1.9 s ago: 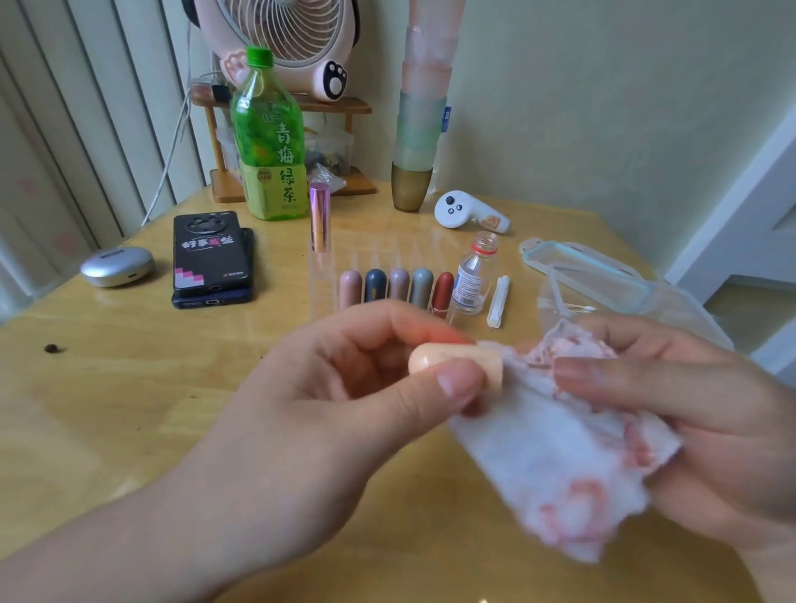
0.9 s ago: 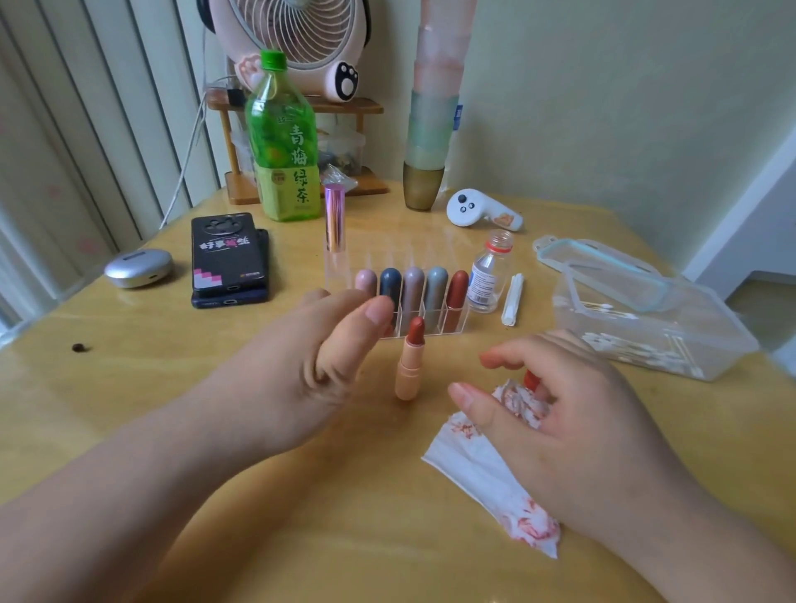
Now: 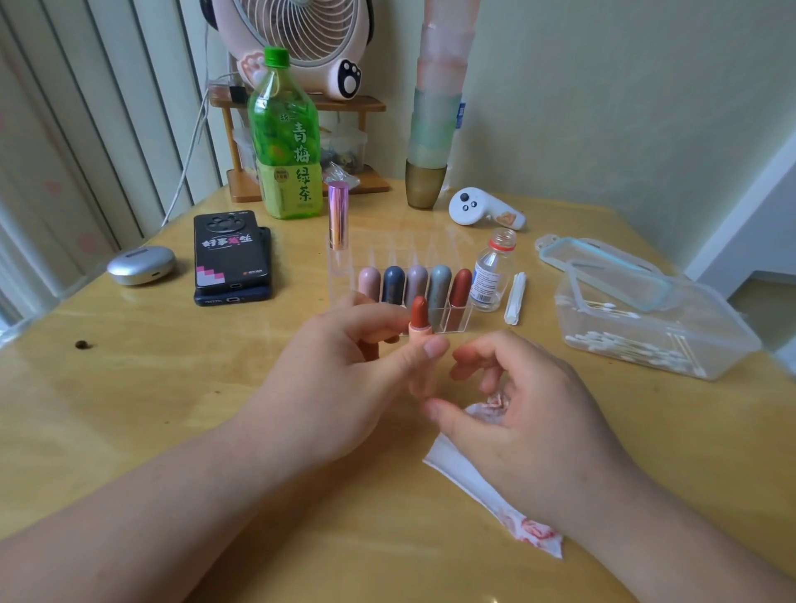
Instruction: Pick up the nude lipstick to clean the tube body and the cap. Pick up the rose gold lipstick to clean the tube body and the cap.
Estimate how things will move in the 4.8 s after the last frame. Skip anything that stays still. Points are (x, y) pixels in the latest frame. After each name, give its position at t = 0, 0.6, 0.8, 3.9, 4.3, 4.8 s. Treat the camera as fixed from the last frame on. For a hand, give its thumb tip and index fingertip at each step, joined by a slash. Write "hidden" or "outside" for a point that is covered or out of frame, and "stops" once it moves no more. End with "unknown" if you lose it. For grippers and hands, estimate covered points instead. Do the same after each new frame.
nude lipstick cap: hidden hidden hidden (385, 286) (334, 248) (342, 285)
nude lipstick tube: (420, 352) (462, 375) (461, 374) (381, 346) (337, 286) (342, 319)
left hand: (443, 342)/(439, 351) (482, 363)/(480, 380) (482, 360)/(486, 384) (345, 221)/(356, 340) (274, 238)/(302, 298) (326, 303)/(334, 297)
right hand: (424, 412)/(449, 371) (433, 434)/(468, 410) (453, 422)/(448, 428) (376, 321)/(370, 248) (337, 267)/(318, 220) (344, 291)/(321, 245)

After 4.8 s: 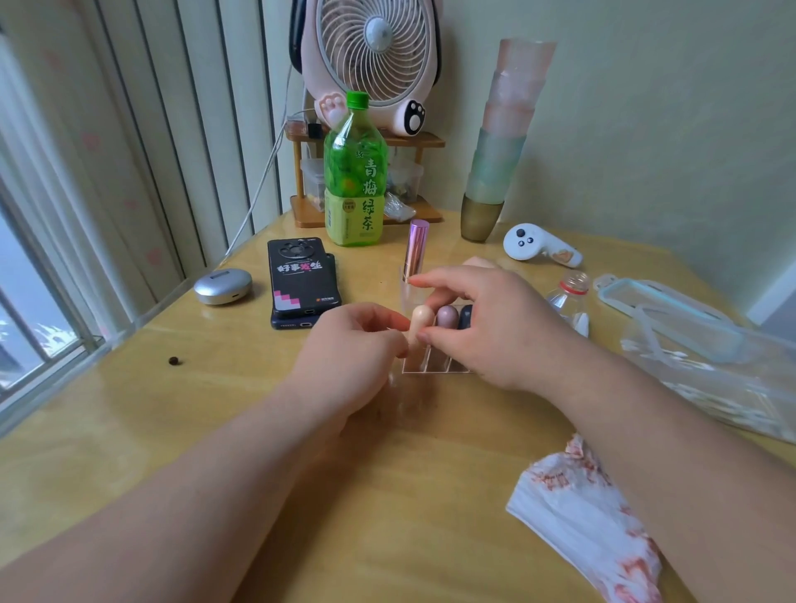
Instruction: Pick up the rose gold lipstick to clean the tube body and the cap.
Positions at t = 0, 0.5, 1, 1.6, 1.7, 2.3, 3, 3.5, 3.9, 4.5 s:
rose gold lipstick tube: (409, 295) (409, 295) (410, 294) (496, 374) (509, 405) (493, 388) (516, 361) (536, 374) (537, 393) (532, 377)
metallic purple-gold lipstick cap: (414, 250) (414, 250) (412, 252) (526, 309) (537, 345) (577, 336) (569, 363) (562, 386) stops
left hand: (405, 337)/(413, 332) (421, 336)/(412, 321) (411, 315)/(401, 298) (529, 388)/(497, 385) (537, 413)/(500, 412) (512, 420)/(488, 425) (565, 406)/(543, 434) (576, 422)/(581, 433) (549, 384)/(538, 414) (534, 365)/(542, 389)
right hand: (424, 327)/(406, 281) (427, 274)/(432, 255) (409, 244)/(407, 218) (527, 325)/(525, 289) (527, 347)/(534, 320) (565, 335)/(585, 332) (557, 421)/(567, 395) (551, 462)/(568, 457) (565, 473)/(572, 471) (600, 450)/(560, 465)

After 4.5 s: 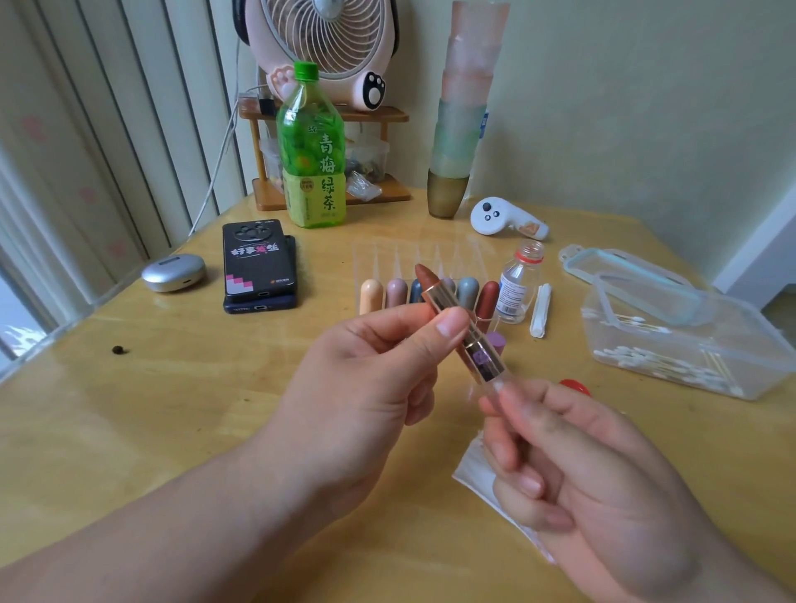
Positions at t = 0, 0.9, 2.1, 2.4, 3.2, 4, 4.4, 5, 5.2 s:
stained white wipe: (485, 479) (485, 479) (565, 471) (563, 452) (588, 467) (619, 461) (615, 465) (595, 459) (604, 468)
rose gold lipstick tube: (473, 344) (461, 351) (485, 360) (509, 367) (558, 404) (596, 414) (596, 418) (577, 424) (577, 417)
left hand: (461, 329)/(470, 354) (476, 382)/(459, 399) (495, 431)/(512, 434) (534, 417)/(533, 415) (563, 448)/(562, 457) (568, 456)/(572, 457) (566, 442)/(560, 491) (590, 480)/(557, 458) (591, 484)/(553, 437)
right hand: (519, 409)/(490, 428) (529, 443)/(516, 382) (548, 380)/(599, 430) (550, 397)/(548, 413) (591, 428)/(563, 430) (612, 479)/(619, 430) (618, 447)/(615, 425) (590, 454)/(595, 432) (588, 458)/(597, 418)

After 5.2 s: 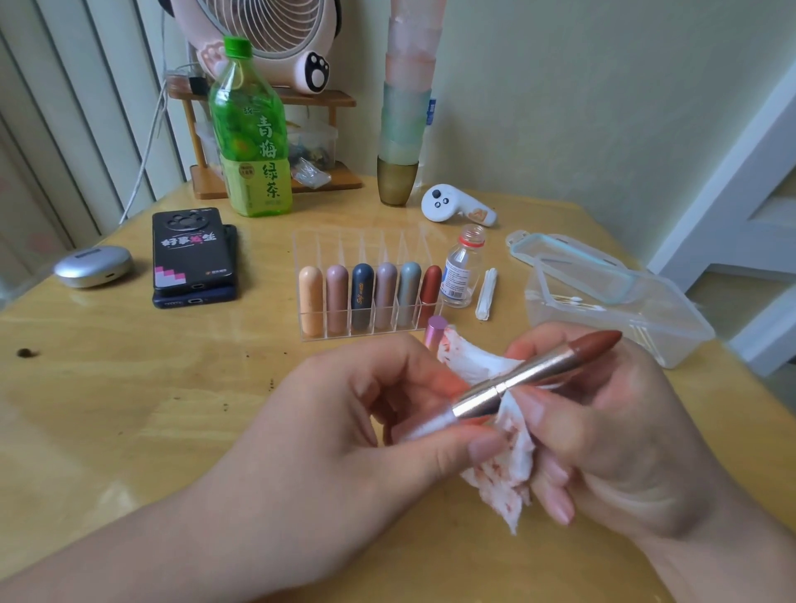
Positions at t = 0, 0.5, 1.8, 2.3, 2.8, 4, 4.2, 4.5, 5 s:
stained white wipe: (500, 435) (495, 436) (499, 431) (488, 424) (503, 422) (491, 400) (510, 427) (509, 415) (509, 415)
rose gold lipstick tube: (494, 390) (503, 377) (499, 387) (488, 380) (495, 380) (486, 371) (495, 388) (490, 379) (485, 382)
left hand: (502, 453)/(472, 411) (484, 432)/(472, 426) (479, 431)/(467, 426) (478, 428)/(468, 388) (465, 387)/(471, 397) (452, 391)/(459, 394) (464, 404)/(473, 437) (480, 423)/(469, 396) (462, 406)/(464, 419)
right hand: (499, 428)/(509, 389) (526, 402)/(498, 374) (511, 419)/(522, 388) (512, 426)/(521, 386) (522, 426)/(529, 377) (532, 395)/(514, 349) (534, 393)/(522, 365) (540, 395)/(532, 363) (540, 397)/(534, 362)

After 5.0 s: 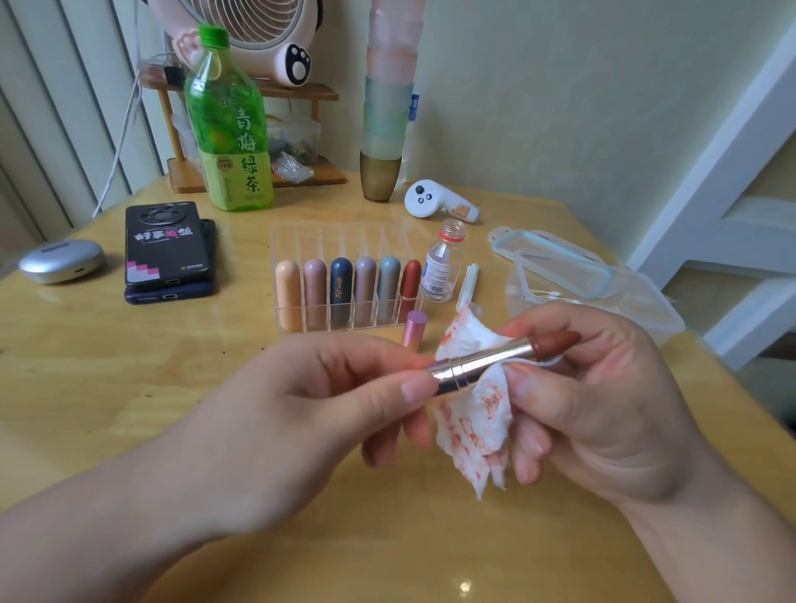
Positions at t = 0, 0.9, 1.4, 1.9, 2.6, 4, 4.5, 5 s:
stained white wipe: (478, 404) (479, 400) (475, 398) (444, 348) (513, 395) (387, 395) (409, 432) (463, 488)
rose gold lipstick tube: (455, 372) (447, 370) (428, 376) (423, 367) (354, 291) (350, 331) (351, 327) (341, 318)
metallic purple-gold lipstick cap: (413, 331) (413, 331) (413, 331) (413, 331) (413, 331) (397, 340) (402, 396) (395, 403)
left hand: (433, 396)/(435, 410) (435, 381)/(415, 401) (429, 425)/(408, 382) (451, 421)/(424, 379) (367, 315)/(360, 336) (363, 346)/(351, 344) (359, 352)/(316, 346) (440, 439)/(430, 404)
right hand: (507, 386)/(503, 351) (499, 394)/(502, 361) (499, 399)/(503, 366) (469, 402)/(431, 338) (530, 350)/(552, 366) (402, 395)/(404, 419) (410, 438)/(417, 468) (448, 417)/(401, 414)

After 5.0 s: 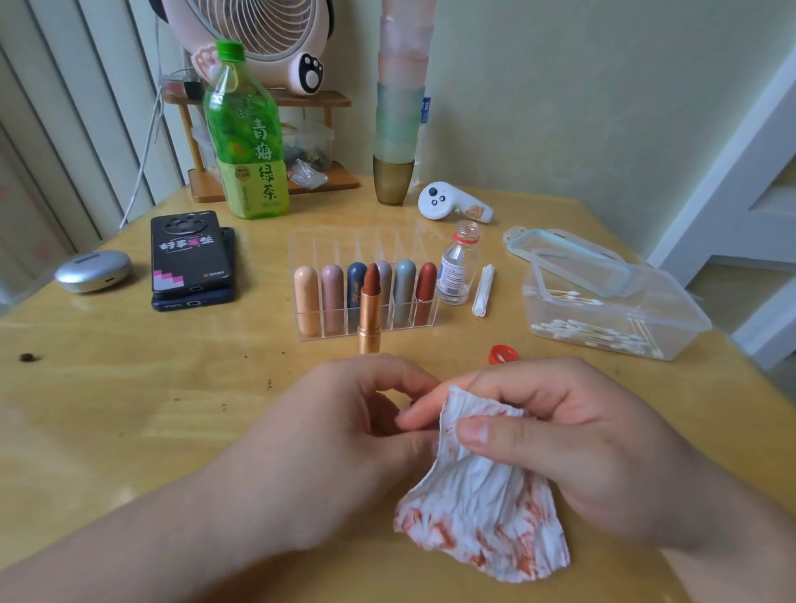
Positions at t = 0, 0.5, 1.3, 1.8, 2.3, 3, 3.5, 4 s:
stained white wipe: (483, 491) (520, 450) (510, 438) (458, 439) (468, 461) (476, 446) (516, 491) (495, 476)
metallic purple-gold lipstick cap: (414, 407) (408, 414) (403, 388) (401, 379) (400, 387) (408, 392) (428, 380) (418, 398)
left hand: (458, 441)/(448, 406) (443, 389)/(442, 385) (441, 372)/(436, 394) (426, 336)/(433, 376) (416, 327)/(383, 388) (434, 330)/(393, 450) (441, 340)/(425, 363) (450, 388)/(416, 440)
right hand: (466, 420)/(419, 417) (484, 359)/(500, 389) (482, 382)/(454, 381) (456, 392)/(464, 426) (449, 417)/(450, 443) (447, 405)/(490, 448) (461, 429)/(419, 413) (462, 422)/(477, 456)

